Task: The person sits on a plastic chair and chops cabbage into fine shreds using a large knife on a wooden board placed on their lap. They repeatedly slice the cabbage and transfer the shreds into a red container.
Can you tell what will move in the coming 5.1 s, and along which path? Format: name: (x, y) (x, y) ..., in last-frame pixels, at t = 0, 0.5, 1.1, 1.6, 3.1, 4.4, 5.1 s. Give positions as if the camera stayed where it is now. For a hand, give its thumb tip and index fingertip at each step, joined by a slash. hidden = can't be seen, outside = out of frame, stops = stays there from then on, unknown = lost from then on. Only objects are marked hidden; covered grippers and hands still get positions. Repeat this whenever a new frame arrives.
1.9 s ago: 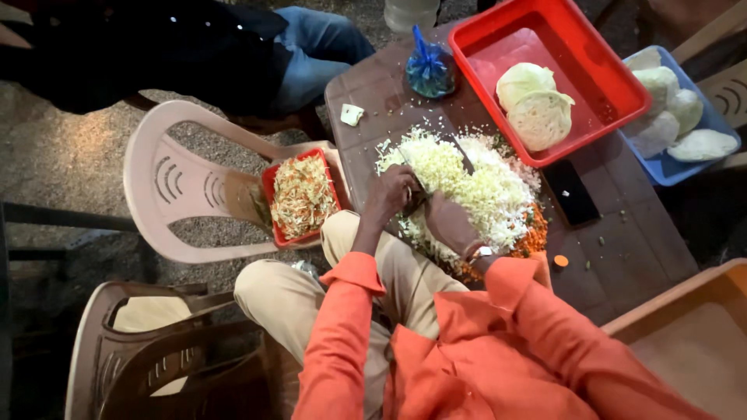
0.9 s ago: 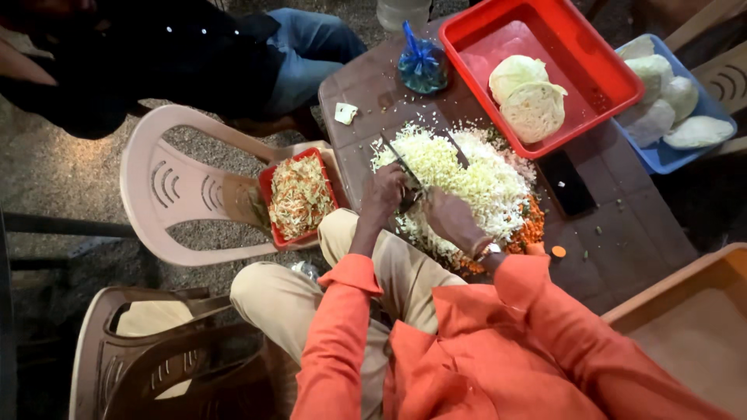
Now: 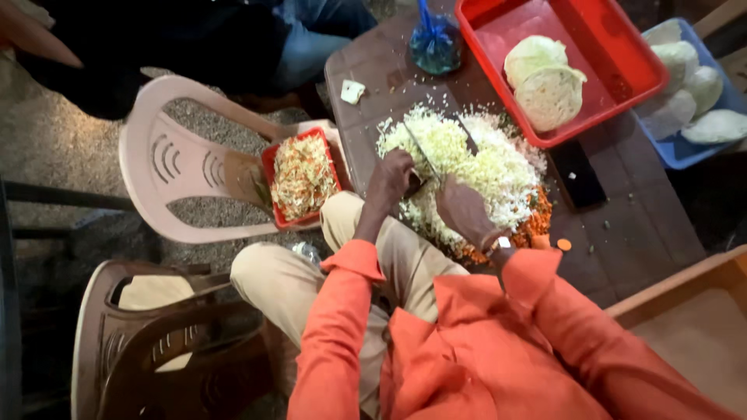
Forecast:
large knife: (425, 157) (414, 156) (415, 166) (418, 157) (464, 144) (584, 113) (590, 34)
pile of shredded cabbage: (455, 161) (455, 161) (455, 161) (455, 161) (452, 158) (495, 177) (484, 181)
left hand: (408, 165)/(411, 163) (405, 166)/(413, 166) (408, 168)/(413, 163) (407, 165)/(403, 156) (430, 155)/(405, 132) (518, 184)/(526, 154) (527, 205)/(523, 161)
right hand: (440, 191)/(451, 187) (430, 190)/(441, 181) (426, 193)/(436, 187) (434, 194)/(444, 191) (471, 202)/(483, 203) (557, 171)/(566, 169) (554, 98)/(583, 83)

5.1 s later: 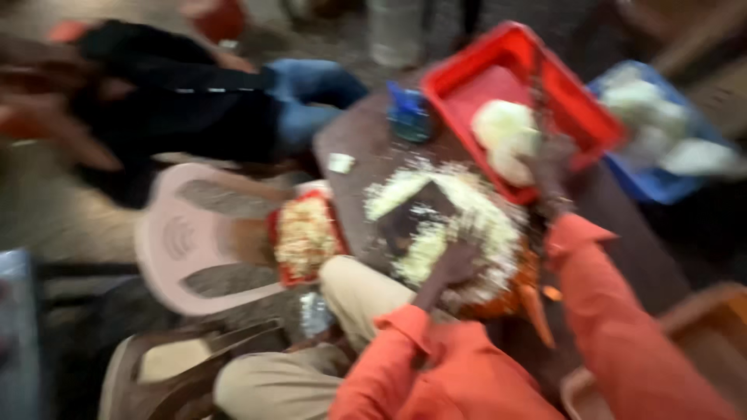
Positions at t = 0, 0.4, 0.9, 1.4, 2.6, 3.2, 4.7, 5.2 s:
large knife: (539, 99) (545, 109) (535, 107) (489, 92) (519, 84) (474, 68) (452, 205) (456, 217)
rounded cabbage piece: (500, 121) (500, 121) (500, 121) (500, 121) (488, 124) (476, 116) (404, 211) (406, 212)
cabbage half with flat cut face: (514, 157) (511, 165) (504, 157) (496, 175) (514, 159) stops
left hand: (499, 263)/(491, 220) (486, 266)/(472, 231) (462, 263)/(454, 243) (412, 248)/(399, 227) (404, 242)/(386, 222) (407, 250)/(388, 228) (393, 215)/(390, 211) (394, 219)/(367, 207)
right hand: (517, 156)/(541, 141) (507, 157)/(536, 138) (506, 161)/(536, 160) (476, 144)/(503, 135) (482, 115)/(502, 121) (468, 122)/(486, 122) (445, 250)/(458, 257) (457, 255)/(459, 253)

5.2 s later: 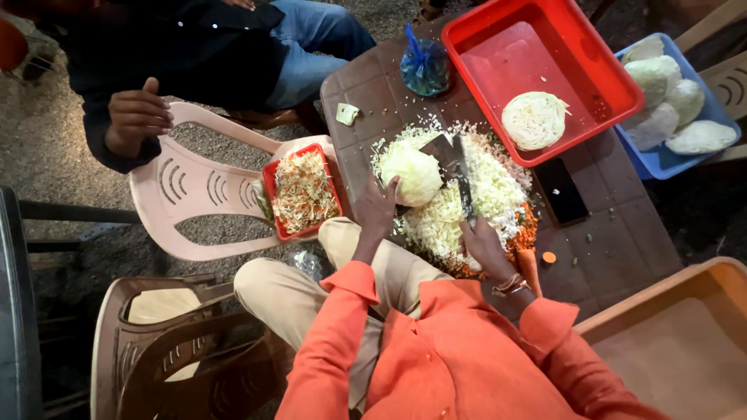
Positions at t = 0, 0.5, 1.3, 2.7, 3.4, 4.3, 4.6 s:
large knife: (463, 181) (461, 183) (449, 186) (414, 168) (402, 160) (416, 172) (405, 167)
rounded cabbage piece: (412, 175) (411, 178) (410, 172) (408, 178) (395, 161) (401, 157) (406, 158)
left hand: (401, 180)/(373, 169) (437, 196)/(394, 162) (411, 206)/(410, 150) (395, 163)/(383, 155) (382, 164)/(381, 164) stops
right hand: (462, 219)/(464, 218) (460, 223)/(460, 228) (456, 224)/(456, 231) (431, 206)/(446, 201) (422, 189)/(434, 183) (441, 202)/(449, 196) (427, 204)/(439, 193)

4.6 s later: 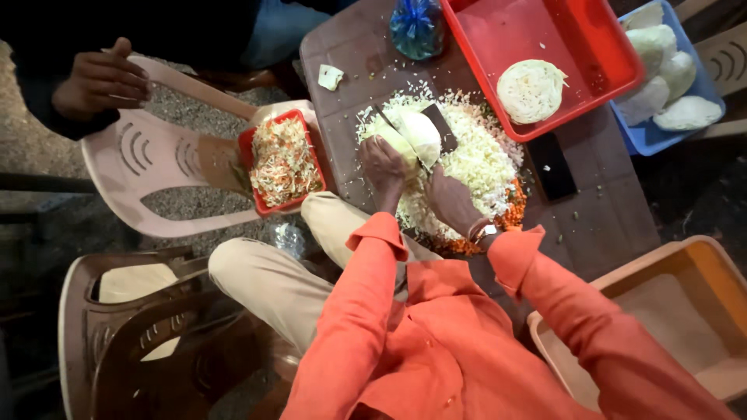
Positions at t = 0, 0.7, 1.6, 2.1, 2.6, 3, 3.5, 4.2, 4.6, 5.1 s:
large knife: (405, 142) (402, 140) (399, 148) (404, 151) (456, 163) (467, 155) (479, 150) (454, 160) (430, 142) (435, 144)
rounded cabbage piece: (414, 136) (417, 138) (434, 144) (434, 144) (434, 144) (434, 144) (452, 154) (448, 143) (440, 155) (437, 162)
cabbage wedge: hidden hidden (387, 172) (348, 158) (352, 141) (352, 132) (360, 135) stops
left hand: (379, 137)/(380, 138) (378, 139)/(380, 139) (384, 167)/(378, 167) (335, 156)/(331, 156) (343, 130)/(334, 129) (340, 129)/(320, 119) (418, 164)/(445, 139) (427, 161)/(421, 127) (420, 163)/(406, 143) (419, 159)/(401, 150)
right hand: (426, 184)/(439, 172) (422, 182)/(429, 168) (415, 208)/(429, 198) (421, 202)/(433, 192) (455, 216)/(451, 205) (460, 204)/(474, 202) (465, 202)/(477, 203) (447, 206)/(458, 203) (435, 191)/(448, 180) (446, 191)/(460, 186)

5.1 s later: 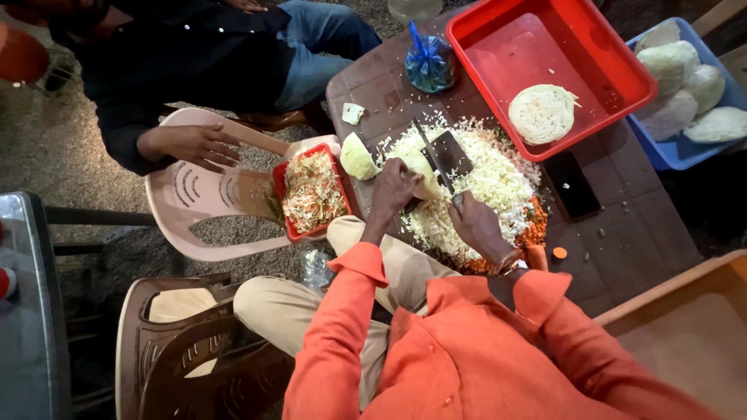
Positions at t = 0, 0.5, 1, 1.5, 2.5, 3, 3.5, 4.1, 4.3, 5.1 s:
large knife: (437, 163) (430, 171) (427, 168) (429, 169) (422, 168) (424, 168) (424, 171) (421, 168) (423, 172) (414, 162)
left hand: (422, 177)/(405, 170) (418, 173)/(422, 170) (419, 173)/(420, 170) (418, 172)/(419, 169) (413, 172)/(414, 167) (412, 171)/(413, 167) (412, 168)/(410, 163) (410, 168)/(408, 165) stops
right hand: (450, 208)/(463, 202) (447, 212)/(458, 208) (441, 207)/(451, 196) (450, 213)/(460, 195) (436, 199)/(447, 193) (441, 210)/(452, 207) (427, 199)/(439, 187) (437, 208)/(450, 202) (436, 210)/(449, 203) (431, 204)/(445, 197)

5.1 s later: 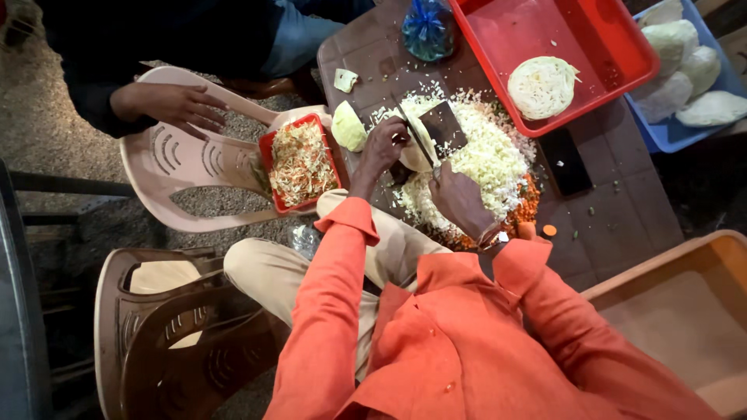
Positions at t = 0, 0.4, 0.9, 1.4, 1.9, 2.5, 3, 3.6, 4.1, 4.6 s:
large knife: (416, 136) (419, 146) (416, 138) (411, 145) (405, 136) (406, 148) (400, 140) stops
rounded cabbage piece: (416, 147) (417, 143) (412, 142) (413, 143) (411, 142) (411, 146) (407, 138) (409, 138) (406, 140) (407, 133)
left hand: (407, 142)/(405, 139) (408, 142)/(405, 138) (403, 142)/(402, 139) (399, 144)/(400, 141) (398, 145)/(397, 142) (394, 148)/(395, 147) stops
right hand: (431, 181)/(446, 174) (426, 175)/(436, 171) (426, 174)/(438, 167) (423, 181)/(432, 175) (423, 177)/(436, 170) (419, 185)/(429, 176) (415, 175)/(426, 169) (414, 176)/(424, 171) (420, 182)/(432, 175) (415, 178)/(426, 170)

